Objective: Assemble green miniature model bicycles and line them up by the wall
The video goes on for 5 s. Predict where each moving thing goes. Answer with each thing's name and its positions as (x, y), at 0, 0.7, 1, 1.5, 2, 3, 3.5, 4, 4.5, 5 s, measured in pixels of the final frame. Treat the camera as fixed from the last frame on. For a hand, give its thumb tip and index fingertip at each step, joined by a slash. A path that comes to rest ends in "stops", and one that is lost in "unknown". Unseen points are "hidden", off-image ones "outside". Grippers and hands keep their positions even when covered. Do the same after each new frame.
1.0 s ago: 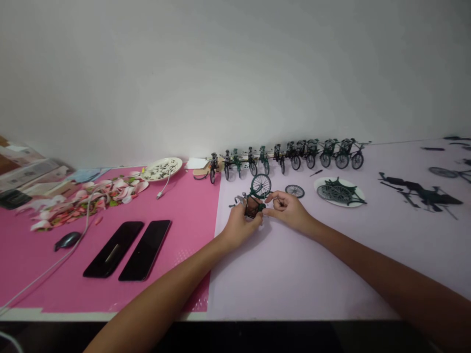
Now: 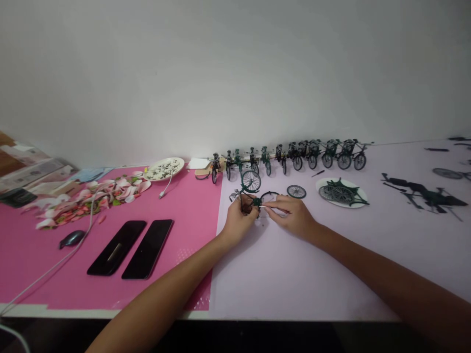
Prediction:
right hand: (268, 208)/(261, 206) (268, 209)/(260, 209) (268, 209)/(261, 210) (269, 208)/(264, 205) (269, 208)/(268, 207) (270, 206)/(274, 210) (270, 209)/(272, 208) (269, 205)/(277, 211) (270, 206)/(272, 207) (269, 205)/(274, 209)

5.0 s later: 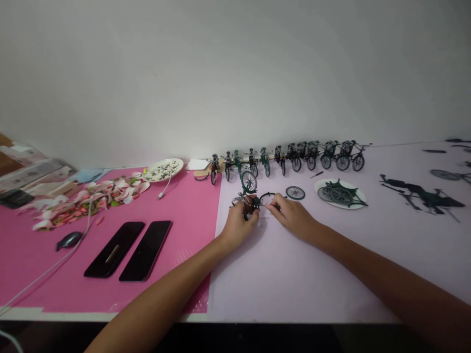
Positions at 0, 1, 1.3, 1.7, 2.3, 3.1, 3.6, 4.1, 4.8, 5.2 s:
partly assembled green model bicycle: (247, 195) (246, 192) (246, 193) (251, 200) (255, 202) (253, 199) (226, 184) (230, 186) (232, 186) (234, 187)
small precision screwdriver: (271, 206) (285, 190) (288, 188) (278, 205) hidden hidden hidden hidden (275, 199) (276, 201)
left hand: (257, 210)/(256, 198) (258, 205)/(255, 199) (260, 206)/(257, 201) (262, 213)/(261, 207) (265, 207)/(264, 212) (267, 216)/(262, 207) (242, 189)/(236, 189) (245, 192)/(240, 190) (248, 194)/(241, 191) (249, 195)/(243, 192)
right hand: (268, 206)/(273, 210) (285, 196)/(288, 199) (282, 194)/(290, 196) (268, 208)/(280, 211) (265, 210)/(278, 211) (267, 208)/(278, 208) (266, 218)/(264, 218) unknown

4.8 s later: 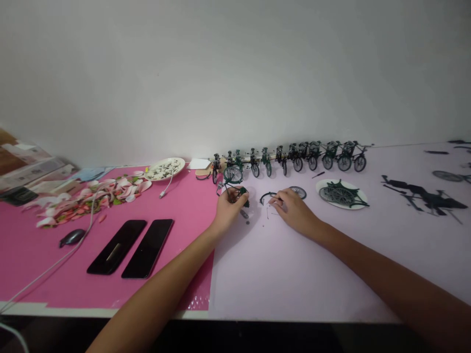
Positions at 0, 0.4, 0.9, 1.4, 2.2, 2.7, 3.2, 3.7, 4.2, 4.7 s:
partly assembled green model bicycle: (233, 185) (235, 186) (237, 187) (238, 189) (240, 192) (240, 191) (241, 192) (242, 193) stops
left hand: (249, 194)/(243, 191) (250, 195)/(244, 191) (251, 196)/(245, 192) (253, 197)/(247, 194) (254, 199)/(249, 195) (256, 199)/(250, 196) (256, 201)/(251, 197) (257, 202)/(252, 198) stops
right hand: (275, 204)/(278, 208) (274, 206)/(276, 210) (269, 210)/(261, 207) (268, 211)/(258, 208) (270, 210)/(273, 212) (270, 210)/(276, 211) (270, 209)/(278, 210) (271, 208)/(279, 210) (272, 208)/(273, 211) (271, 210)/(273, 214)

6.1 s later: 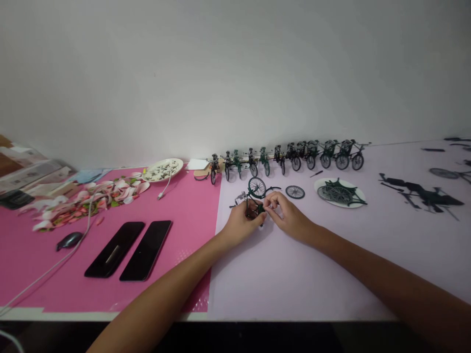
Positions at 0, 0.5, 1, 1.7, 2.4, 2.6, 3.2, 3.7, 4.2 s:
small precision screwdriver: (277, 209) (277, 210) (281, 207) (285, 220) (280, 221) (276, 223) (283, 211) (279, 210) (278, 211)
right hand: (268, 208)/(271, 208) (267, 208)/(275, 213) (269, 202)/(270, 207) (278, 233)/(279, 235) (272, 229)/(272, 232) (270, 229)/(269, 230) (279, 215)/(276, 215) (273, 211)/(270, 211) (270, 213)/(272, 214)

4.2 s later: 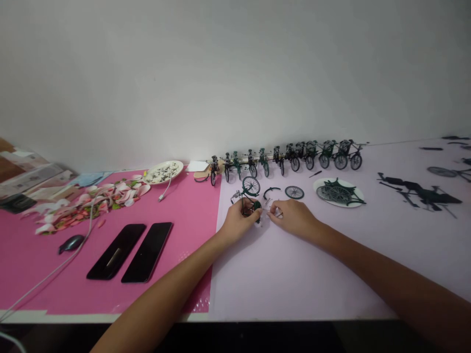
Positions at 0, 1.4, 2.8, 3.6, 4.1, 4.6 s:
left hand: (261, 210)/(256, 206) (261, 210)/(257, 205) (269, 216)/(263, 209) (267, 216)/(263, 207) (267, 214)/(262, 207) (256, 206)/(252, 200)
right hand: (270, 213)/(272, 214) (272, 213)/(270, 210) (262, 207)/(268, 209) (263, 207)/(267, 208) (263, 206)/(269, 207) (275, 200)/(274, 208)

